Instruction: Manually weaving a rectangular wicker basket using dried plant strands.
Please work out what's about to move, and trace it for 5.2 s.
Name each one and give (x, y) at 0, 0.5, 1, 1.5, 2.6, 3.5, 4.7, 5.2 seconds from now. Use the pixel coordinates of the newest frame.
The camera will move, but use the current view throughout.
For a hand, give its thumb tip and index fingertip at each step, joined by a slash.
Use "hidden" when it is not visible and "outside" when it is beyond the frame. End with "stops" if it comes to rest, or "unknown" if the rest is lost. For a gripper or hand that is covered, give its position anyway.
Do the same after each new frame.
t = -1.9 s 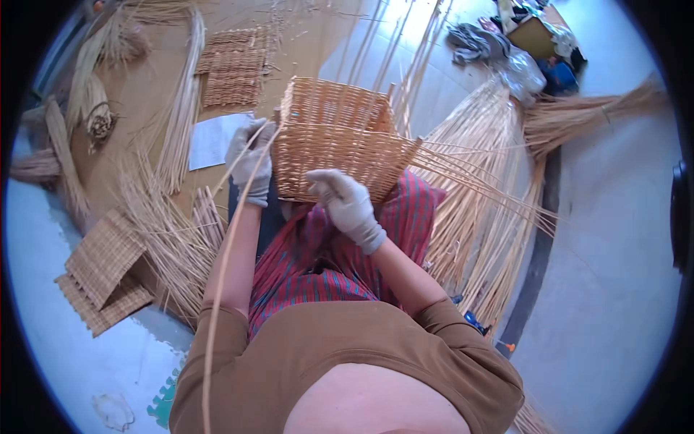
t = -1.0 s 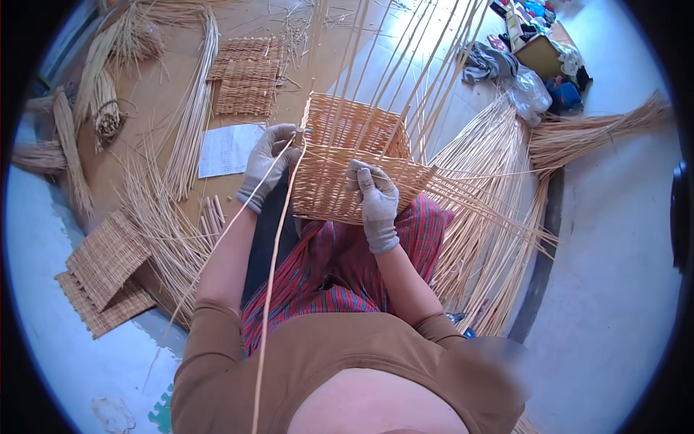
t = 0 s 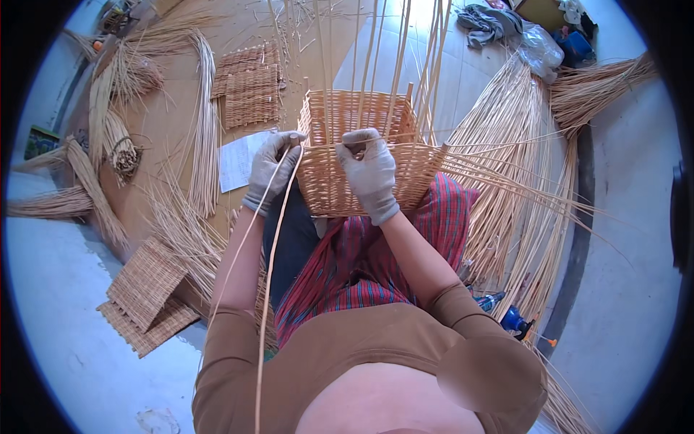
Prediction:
rectangular wicker basket: (363, 155) (355, 151) (354, 154) (341, 167) (353, 153) (346, 157) (367, 157) (364, 156)
long wicker strand: (268, 277) (308, 288) (336, 279) (384, 193) (336, 257) stops
thin wicker strand: hidden hidden hidden hidden hidden (224, 245) (405, 144) (412, 107)
left hand: (299, 147)/(300, 138) (309, 148)/(309, 138) (316, 146)/(317, 132) (332, 134)/(329, 123) (273, 262)/(259, 258) (263, 261)/(272, 251) (341, 173)/(355, 137) (336, 168)/(353, 132)
right hand: (339, 146)/(348, 140) (346, 158)/(350, 151) (329, 186)/(313, 179) (340, 123)/(342, 118) (379, 183)/(372, 158) (363, 197)/(359, 188) (430, 144)/(430, 144) (420, 90)/(438, 52)

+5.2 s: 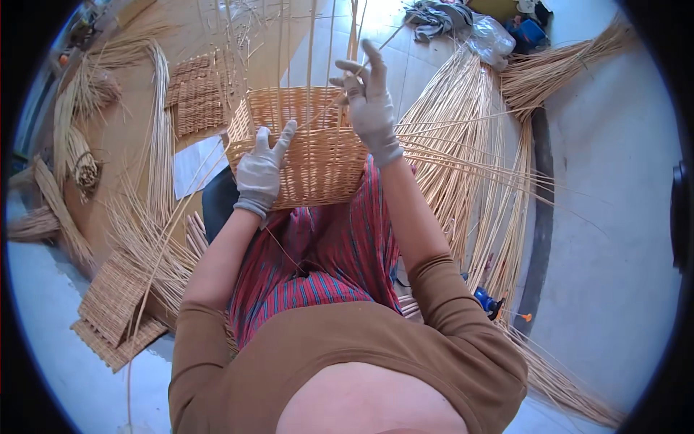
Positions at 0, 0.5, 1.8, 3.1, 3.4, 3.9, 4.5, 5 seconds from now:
long wicker strand: (267, 236) (267, 236) (267, 236) hidden hidden (336, 131) (307, 223) (310, 227)
thin wicker strand: (342, 92) (380, 132) (413, 137) hidden hidden hidden hidden hidden
left hand: (276, 161)/(289, 124) (288, 149)/(310, 123) (350, 140)/(349, 124) (230, 135)/(230, 130) (241, 133)/(231, 126) (265, 151)/(268, 129) (271, 140)/(272, 137) (274, 144)/(274, 140)
right hand: (345, 73)/(360, 36) (398, 118)/(404, 108) (365, 119)/(378, 116) (168, 134)/(153, 127) (326, 118)/(317, 112) (298, 140)/(307, 135) (284, 159)/(280, 149) (279, 175)/(270, 170)

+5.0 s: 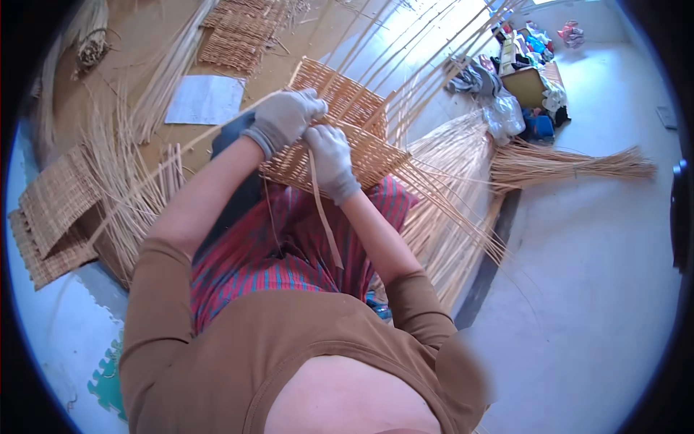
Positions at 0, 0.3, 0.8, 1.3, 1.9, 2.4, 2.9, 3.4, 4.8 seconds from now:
rectangular wicker basket: (338, 130) (344, 129) (328, 131) stops
long wicker strand: (322, 212) (296, 228) (232, 234) hidden hidden hidden hidden hidden hidden
thin wicker strand: hidden hidden hidden hidden hidden (111, 246) (298, 195) (416, 151) (416, 154)
left hand: (317, 118)/(317, 115) (320, 112)/(326, 107) (228, 189)/(237, 177) (192, 257)/(191, 252) (164, 274)/(157, 267) (142, 266)/(139, 263) (207, 216)/(208, 210) (304, 193)/(306, 188) (305, 133)/(310, 107)
right hand: (303, 149)/(297, 140) (276, 178)/(274, 168) (231, 231)/(237, 244) (217, 244)/(223, 253) (212, 244)/(218, 254) (215, 244)/(218, 251) (250, 209)/(243, 189) (417, 146)/(411, 146) (380, 170)/(382, 154)

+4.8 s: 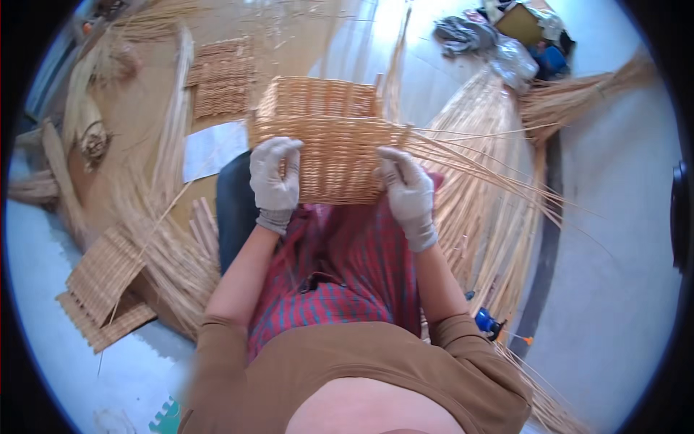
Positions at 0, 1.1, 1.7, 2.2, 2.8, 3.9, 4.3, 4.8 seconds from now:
rectangular wicker basket: (327, 141) (330, 139) (320, 139) (320, 139) (326, 145) (335, 133) (334, 137) (313, 146)
thin wicker strand: (418, 131) (370, 121) (430, 131) (424, 129) hidden hidden hidden hidden
left hand: (299, 151)/(290, 125) (298, 137)/(312, 106) (373, 152)/(387, 116) (372, 147)/(386, 116) (363, 127)/(365, 111) (324, 90)/(331, 57) (322, 111)/(327, 79) (280, 101)/(279, 90)
right hand: (385, 161)/(382, 144) (351, 103)/(367, 76) (426, 122)/(435, 128) (413, 133)/(418, 118) (399, 127)/(400, 112) (382, 105)/(394, 78) (368, 109)/(383, 82) (410, 244)/(414, 242)

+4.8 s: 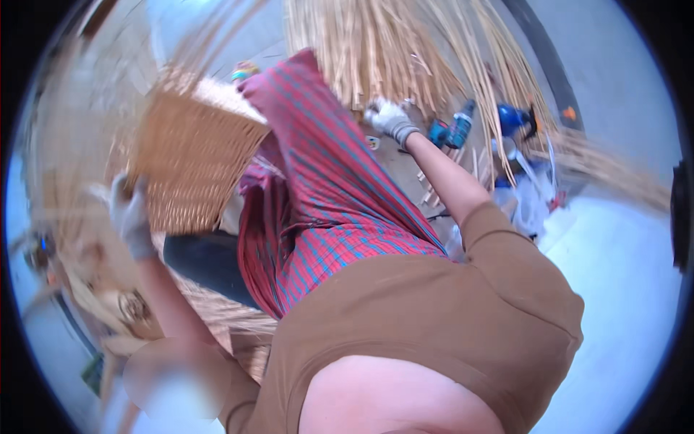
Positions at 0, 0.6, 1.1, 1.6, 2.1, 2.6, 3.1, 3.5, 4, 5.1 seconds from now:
rectangular wicker basket: (195, 157) (182, 159) (171, 162) (155, 195) (155, 195) (161, 184) (141, 224) (182, 171) (139, 260) (173, 166)
small tape measure: (373, 142) hidden hidden (239, 144) (166, 9) (177, 13) (216, 58) (344, 206) stops
left hand: (141, 176)/(135, 171) (133, 191)/(123, 177) (140, 159)/(115, 144) (226, 154)/(228, 146) (105, 202)/(108, 201) (111, 208)/(108, 205) (129, 205)/(113, 205) (162, 65)/(141, 51) (58, 180)/(85, 158) (55, 184)/(83, 152)
right hand: (363, 115)/(368, 108) (363, 154)/(364, 145) (365, 111)/(363, 113) (231, 168)/(197, 149) (162, 20)/(176, 4) (169, 27)/(181, 12) (200, 70)/(210, 67) (336, 220)/(336, 208) (208, 54)/(211, 37) (209, 27)/(222, 23)

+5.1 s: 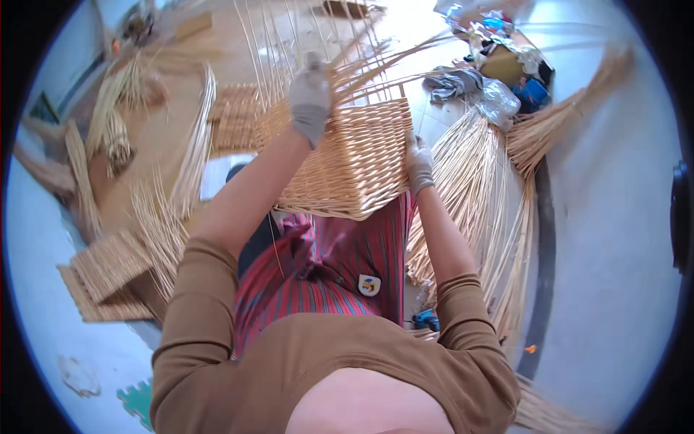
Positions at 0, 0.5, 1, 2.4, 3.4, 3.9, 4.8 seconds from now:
rectangular wicker basket: (342, 154) (328, 154) (321, 161) (314, 154) (317, 152) (315, 149) (319, 155)
left hand: (317, 56)/(325, 75) (234, 91)/(256, 109) (239, 117)/(260, 125) (222, 165)/(230, 152) (295, 155)/(275, 126) (290, 151)/(274, 122) (279, 154)/(273, 142)
right hand: (409, 131)/(409, 136) (355, 176)/(368, 163) (356, 200)/(370, 188) (359, 145)/(348, 168) (353, 159)/(347, 154) (301, 106)/(304, 78) (368, 152)/(365, 148)

